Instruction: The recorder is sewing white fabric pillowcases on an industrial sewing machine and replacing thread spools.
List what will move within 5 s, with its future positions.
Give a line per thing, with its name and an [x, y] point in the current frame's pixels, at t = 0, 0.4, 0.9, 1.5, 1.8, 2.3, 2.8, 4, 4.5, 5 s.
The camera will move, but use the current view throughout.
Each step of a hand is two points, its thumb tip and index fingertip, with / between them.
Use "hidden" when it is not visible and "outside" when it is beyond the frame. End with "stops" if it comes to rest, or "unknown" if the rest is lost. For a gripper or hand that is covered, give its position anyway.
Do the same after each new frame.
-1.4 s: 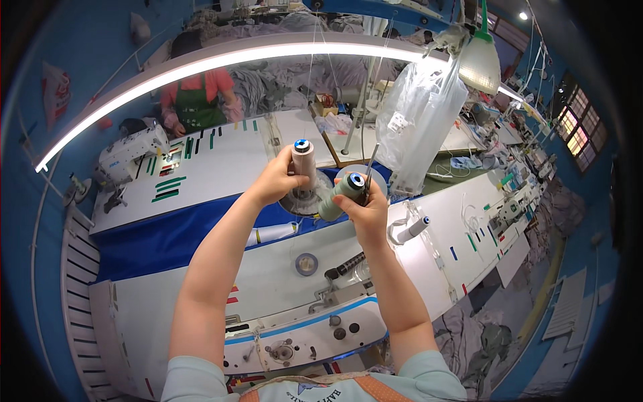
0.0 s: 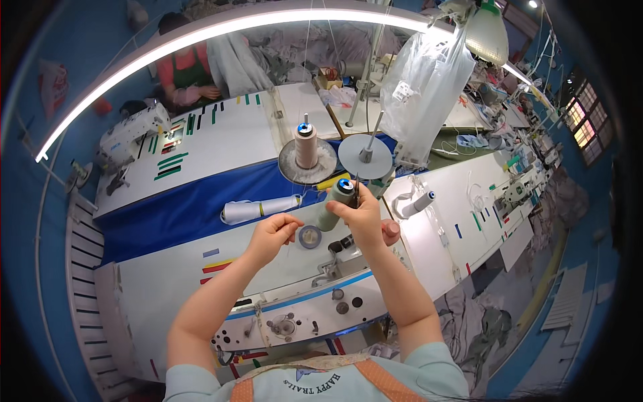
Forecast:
grey-green thread spool: [337, 204] [307, 232] [304, 248] [295, 253] [284, 250] [284, 242] [293, 241] [292, 249] stops
black thread snips: [357, 193] [322, 215] [308, 232] [291, 239] [284, 236] [287, 226] [291, 223] [289, 237] [315, 217] [350, 191]
left hand: [295, 224]/[301, 224] [281, 223]/[287, 221] [284, 216]/[291, 207] [279, 221]/[291, 221] [269, 219]/[280, 220] [258, 218]/[266, 218] [270, 232]/[279, 234] [266, 219]/[276, 221] [269, 216]/[277, 220] [282, 232]/[290, 237]
right hand: [328, 204]/[335, 186] [299, 229]/[307, 215] [294, 254]/[303, 237] [292, 262]/[292, 244] [286, 255]/[286, 238] [289, 244]/[291, 229] [292, 239]/[300, 227] [288, 244]/[290, 235] [302, 240]/[308, 240] [331, 189]/[328, 185]

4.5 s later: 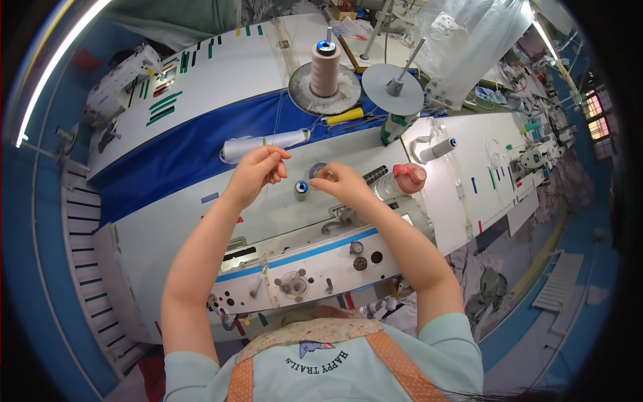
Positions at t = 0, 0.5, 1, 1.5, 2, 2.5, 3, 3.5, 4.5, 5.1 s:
black thread snips: [332, 156] [377, 127] [405, 123] [458, 160] [449, 171] [520, 192] [347, 171] [354, 174] hidden [425, 343]
left hand: [276, 153]/[286, 158] [292, 173]/[301, 178] [289, 189]/[296, 180] [328, 125]/[330, 122] [366, 129]/[378, 143] [315, 178]/[327, 179] [322, 195]/[329, 202] [339, 173]/[346, 168] [312, 144]/[316, 151] [304, 141]/[309, 149]
right hand: [315, 181]/[321, 182] [355, 123]/[350, 118] [380, 136]/[375, 128] [441, 166]/[439, 163] [433, 177]/[428, 176] [509, 178]/[513, 176] [328, 183]/[320, 170] [332, 180]/[328, 184] [335, 182]/[340, 179] [408, 374]/[363, 382]

